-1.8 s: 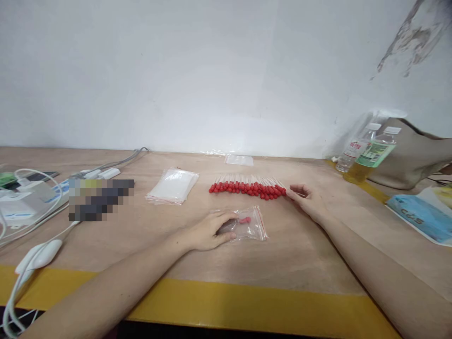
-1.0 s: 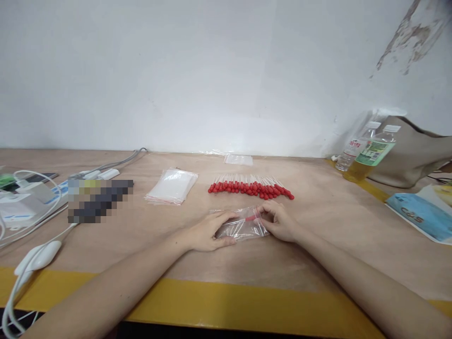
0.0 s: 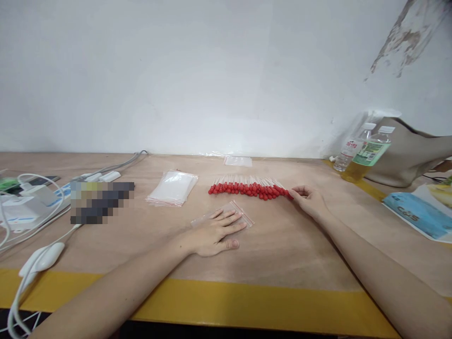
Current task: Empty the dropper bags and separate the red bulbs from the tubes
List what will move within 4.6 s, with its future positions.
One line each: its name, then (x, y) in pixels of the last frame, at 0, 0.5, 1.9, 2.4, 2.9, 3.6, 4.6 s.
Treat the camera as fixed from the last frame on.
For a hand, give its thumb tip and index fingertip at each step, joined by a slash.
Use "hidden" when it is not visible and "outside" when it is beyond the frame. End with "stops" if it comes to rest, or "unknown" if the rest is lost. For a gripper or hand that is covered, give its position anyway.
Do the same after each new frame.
clear plastic zip bag: (227, 217) (226, 227) hidden hidden hidden hidden hidden
red dropper bulb: (211, 191) (211, 191) (211, 189) (216, 178) (232, 210) (234, 211) hidden
clear dropper tube: hidden hidden hidden (224, 171) (243, 211) (239, 212) (236, 216)
left hand: (238, 247)/(249, 225) (225, 214)/(228, 212) (215, 191)/(212, 189) (213, 180)/(212, 183) (224, 214)/(227, 211) (238, 211)/(238, 210) (232, 213)/(227, 221)
right hand: (288, 191)/(290, 192) (250, 241)/(238, 221) (256, 228)/(247, 220) (256, 229)/(248, 221) (248, 220)/(246, 205) (241, 210)/(238, 210) (245, 216)/(240, 219)

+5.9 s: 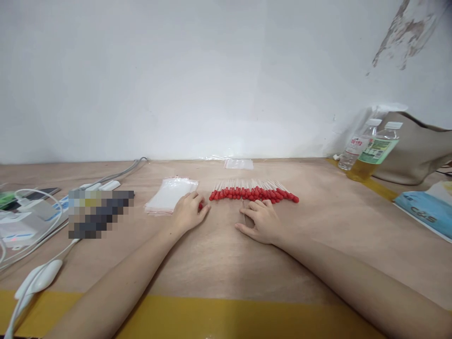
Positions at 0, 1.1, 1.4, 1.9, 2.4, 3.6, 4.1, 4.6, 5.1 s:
red dropper bulb: (212, 197) (209, 188) (231, 212) (234, 215) (237, 221) hidden (197, 191) (198, 200) (198, 201)
clear dropper tube: hidden (216, 179) (245, 210) (245, 218) (241, 225) (244, 228) (250, 204) (247, 210) (239, 211)
clear dropper tube: hidden hidden hidden hidden (212, 187) (212, 187) (212, 187) (212, 187) (222, 195)
left hand: (209, 205)/(204, 206) (205, 192)/(206, 191) (224, 215)/(226, 213) (232, 220)/(237, 207) (239, 220)/(237, 220) (232, 221)/(227, 233) (195, 194)/(199, 194) (203, 199)/(201, 202) (210, 191)/(203, 197)
right hand: (237, 225)/(240, 214) (243, 218)/(245, 199) (248, 220)/(246, 199) (247, 216)/(244, 214) (244, 222)/(242, 221) (256, 229)/(240, 227) (259, 209)/(250, 201) (247, 216)/(247, 216) (238, 221)/(242, 215)

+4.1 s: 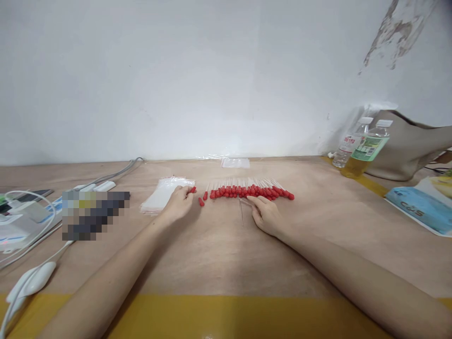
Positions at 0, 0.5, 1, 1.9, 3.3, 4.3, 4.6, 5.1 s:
red dropper bulb: (193, 190) (194, 199) stops
clear dropper tube: (244, 201) (241, 207) (233, 207) (233, 207) (233, 207) hidden hidden hidden
red dropper bulb: (206, 196) (206, 196) (205, 198) (229, 210) hidden hidden (186, 191) (190, 201)
clear dropper tube: (208, 186) (208, 186) (218, 193) (242, 209) (237, 220) (251, 201) (247, 203) (243, 210)
left hand: (191, 193)/(196, 193) (199, 198)/(197, 201) (206, 190)/(200, 196) (227, 214)/(225, 216) (235, 222)/(231, 228) (203, 195)/(210, 200) (184, 193)/(188, 182) (191, 200)/(194, 204)
right hand: (255, 207)/(246, 199) (243, 214)/(243, 214) (234, 219)/(238, 214) (246, 217)/(244, 198) (242, 223)/(239, 222) (261, 205)/(256, 200) (258, 211)/(251, 207) (241, 218)/(244, 212)

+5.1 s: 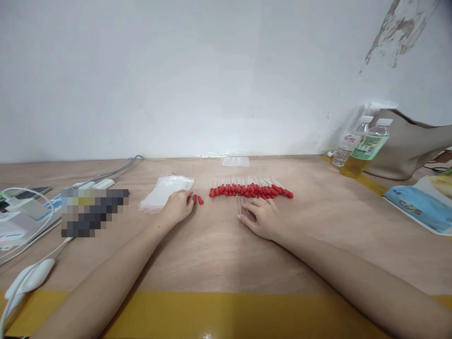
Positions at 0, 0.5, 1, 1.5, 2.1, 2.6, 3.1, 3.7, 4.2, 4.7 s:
red dropper bulb: hidden (211, 193) (211, 193) (211, 193) (212, 191) (217, 195) (227, 211) (232, 219) hidden hidden
clear dropper tube: hidden hidden hidden hidden hidden (236, 192) (239, 213) (238, 219) (238, 222) (237, 225)
left hand: (190, 198)/(193, 202) (226, 217)/(228, 218) (227, 218)/(232, 220) (215, 194)/(216, 188) (216, 193)/(217, 194) (214, 198)/(216, 191) (227, 215)/(232, 202) (236, 219)/(235, 216) (235, 221)/(227, 227) (233, 222)/(223, 232)
right hand: (240, 216)/(243, 210) (240, 217)/(240, 207) (241, 218)/(239, 209) (243, 216)/(241, 207) (251, 207)/(247, 207) (251, 206)/(253, 187) (245, 214)/(243, 212) (243, 220)/(242, 221) (244, 224)/(243, 225) (249, 226)/(241, 228)

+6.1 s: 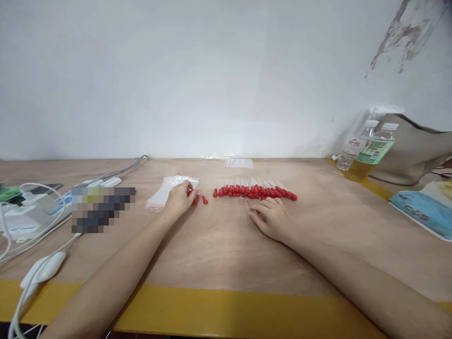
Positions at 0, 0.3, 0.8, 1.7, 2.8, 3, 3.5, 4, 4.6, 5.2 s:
red dropper bulb: (189, 193) hidden hidden hidden (201, 196) stops
red dropper bulb: (215, 193) (215, 193) (215, 193) (213, 179) (237, 217) (236, 216) hidden hidden (185, 191) (190, 197)
clear dropper tube: (218, 184) (218, 184) (218, 184) (221, 169) (243, 218) (242, 216) (242, 221) (241, 223) (253, 201) (250, 210)
left hand: (196, 190)/(193, 190) (201, 190)/(195, 194) (201, 188)/(198, 189) (211, 183)/(209, 186) (239, 218)/(240, 215) (238, 216)/(237, 216) (236, 218)/(231, 227) (229, 221)/(226, 229) (187, 190)/(187, 183) (196, 193)/(192, 196)
right hand: (253, 212)/(251, 211) (246, 221)/(247, 214) (244, 224)/(245, 213) (250, 215)/(248, 203) (248, 216)/(244, 216) (247, 216)/(244, 218) (253, 221)/(245, 223) (261, 224)/(245, 223) (265, 206)/(261, 206) (253, 213)/(254, 212)

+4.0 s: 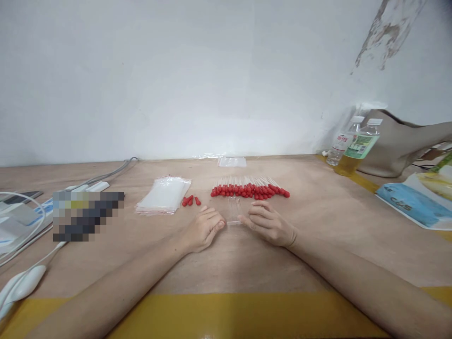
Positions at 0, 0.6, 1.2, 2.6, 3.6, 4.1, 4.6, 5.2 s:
red dropper bulb: hidden (176, 193) (181, 199) stops
clear dropper tube: (234, 223) (246, 200) (243, 210) (243, 215) hidden hidden hidden hidden
red dropper bulb: (213, 193) (213, 193) (213, 193) (213, 190) (230, 217) (232, 220) hidden hidden
clear dropper tube: hidden hidden hidden hidden (241, 216) (237, 220) (235, 223) (236, 227)
left hand: (222, 222)/(220, 230) (179, 193)/(178, 185) (188, 195)/(185, 198) (218, 194)/(216, 192) (225, 221)/(229, 213) (234, 220)/(235, 219) (233, 221)/(230, 228) (231, 224)/(225, 234)
right hand: (254, 223)/(238, 223) (258, 205)/(255, 205) (247, 213)/(247, 211) (246, 228)/(241, 206) (244, 218)/(242, 216) (239, 221)/(239, 221) (241, 224)/(240, 224) (249, 227)/(240, 228)

